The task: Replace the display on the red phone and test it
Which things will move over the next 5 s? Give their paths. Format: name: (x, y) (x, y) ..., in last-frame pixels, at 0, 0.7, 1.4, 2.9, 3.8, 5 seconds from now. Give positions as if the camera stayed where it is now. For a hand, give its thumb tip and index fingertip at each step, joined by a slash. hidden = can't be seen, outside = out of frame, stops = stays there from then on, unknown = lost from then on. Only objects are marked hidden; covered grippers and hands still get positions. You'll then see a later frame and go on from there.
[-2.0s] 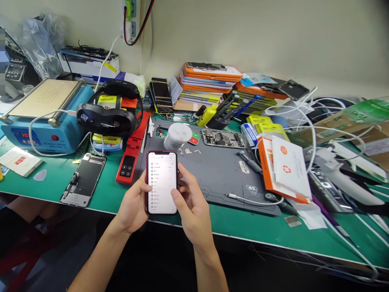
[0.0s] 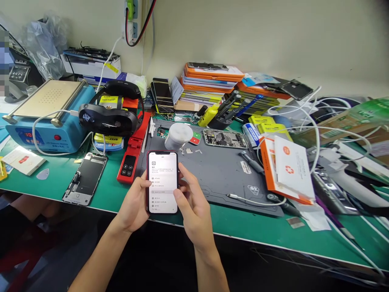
left hand: (156, 180)/(164, 164) (153, 169)/(170, 167) (154, 181)/(162, 161) (149, 166)/(170, 161) (159, 175)/(162, 162) (154, 179)/(164, 162)
right hand: (176, 188)/(178, 166) (176, 188)/(178, 166) (179, 188)/(176, 168) (180, 190)/(184, 156) (175, 188)/(180, 160) (175, 189)/(179, 160)

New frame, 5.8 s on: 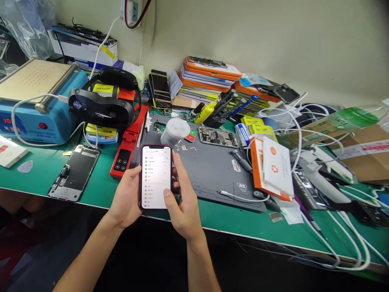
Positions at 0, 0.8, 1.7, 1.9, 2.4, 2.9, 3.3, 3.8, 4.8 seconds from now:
left hand: (144, 163)/(163, 158) (143, 162)/(162, 157) (144, 162)/(160, 156) (141, 161)/(155, 153) (142, 163)/(154, 154) (146, 167)/(155, 154) (147, 167)/(156, 154) (149, 167)/(159, 156) (150, 169)/(159, 155)
right hand: (166, 187)/(176, 155) (165, 187)/(176, 155) (168, 186)/(177, 155) (179, 178)/(182, 154) (179, 176)/(172, 161) (167, 189)/(173, 158) (168, 189)/(175, 158) (170, 189)/(175, 158) (172, 188)/(176, 158)

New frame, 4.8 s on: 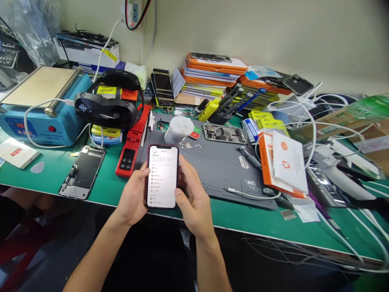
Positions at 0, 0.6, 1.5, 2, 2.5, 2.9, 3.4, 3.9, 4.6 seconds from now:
right hand: (176, 185)/(179, 156) (176, 180)/(180, 157) (172, 188)/(178, 156) (174, 182)/(178, 157) (173, 186)/(179, 156) (172, 185)/(182, 157) (173, 185)/(173, 165) (171, 186)/(175, 164) (174, 185)/(185, 157)

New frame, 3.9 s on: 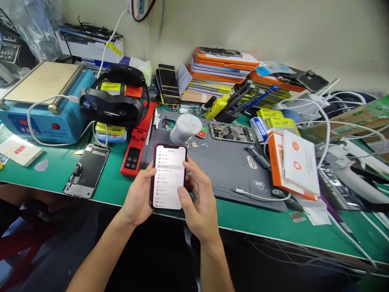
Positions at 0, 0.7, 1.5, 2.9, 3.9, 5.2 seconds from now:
right hand: (179, 186)/(183, 164) (182, 185)/(194, 156) (183, 188)/(189, 157) stops

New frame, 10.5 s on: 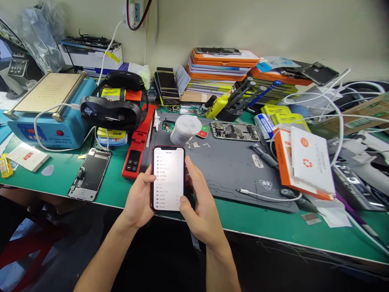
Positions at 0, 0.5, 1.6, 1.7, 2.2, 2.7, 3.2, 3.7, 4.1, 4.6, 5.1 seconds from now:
left hand: (159, 175)/(169, 158) (159, 175)/(169, 157) (159, 175)/(168, 158) (160, 175)/(169, 158) (161, 177)/(168, 157) (175, 181)/(171, 159) (159, 174)/(165, 154) (164, 175)/(163, 155) (161, 169)/(168, 156) (152, 163)/(169, 156) (151, 162)/(169, 156)
right hand: (181, 193)/(186, 159) (180, 188)/(185, 158) (181, 195)/(187, 159) (181, 195)/(188, 159) (181, 193)/(187, 159) (183, 191)/(188, 159) (190, 181)/(189, 156) (194, 177)/(187, 159) (192, 177)/(186, 160) (200, 211)/(203, 182) (205, 212)/(193, 184)

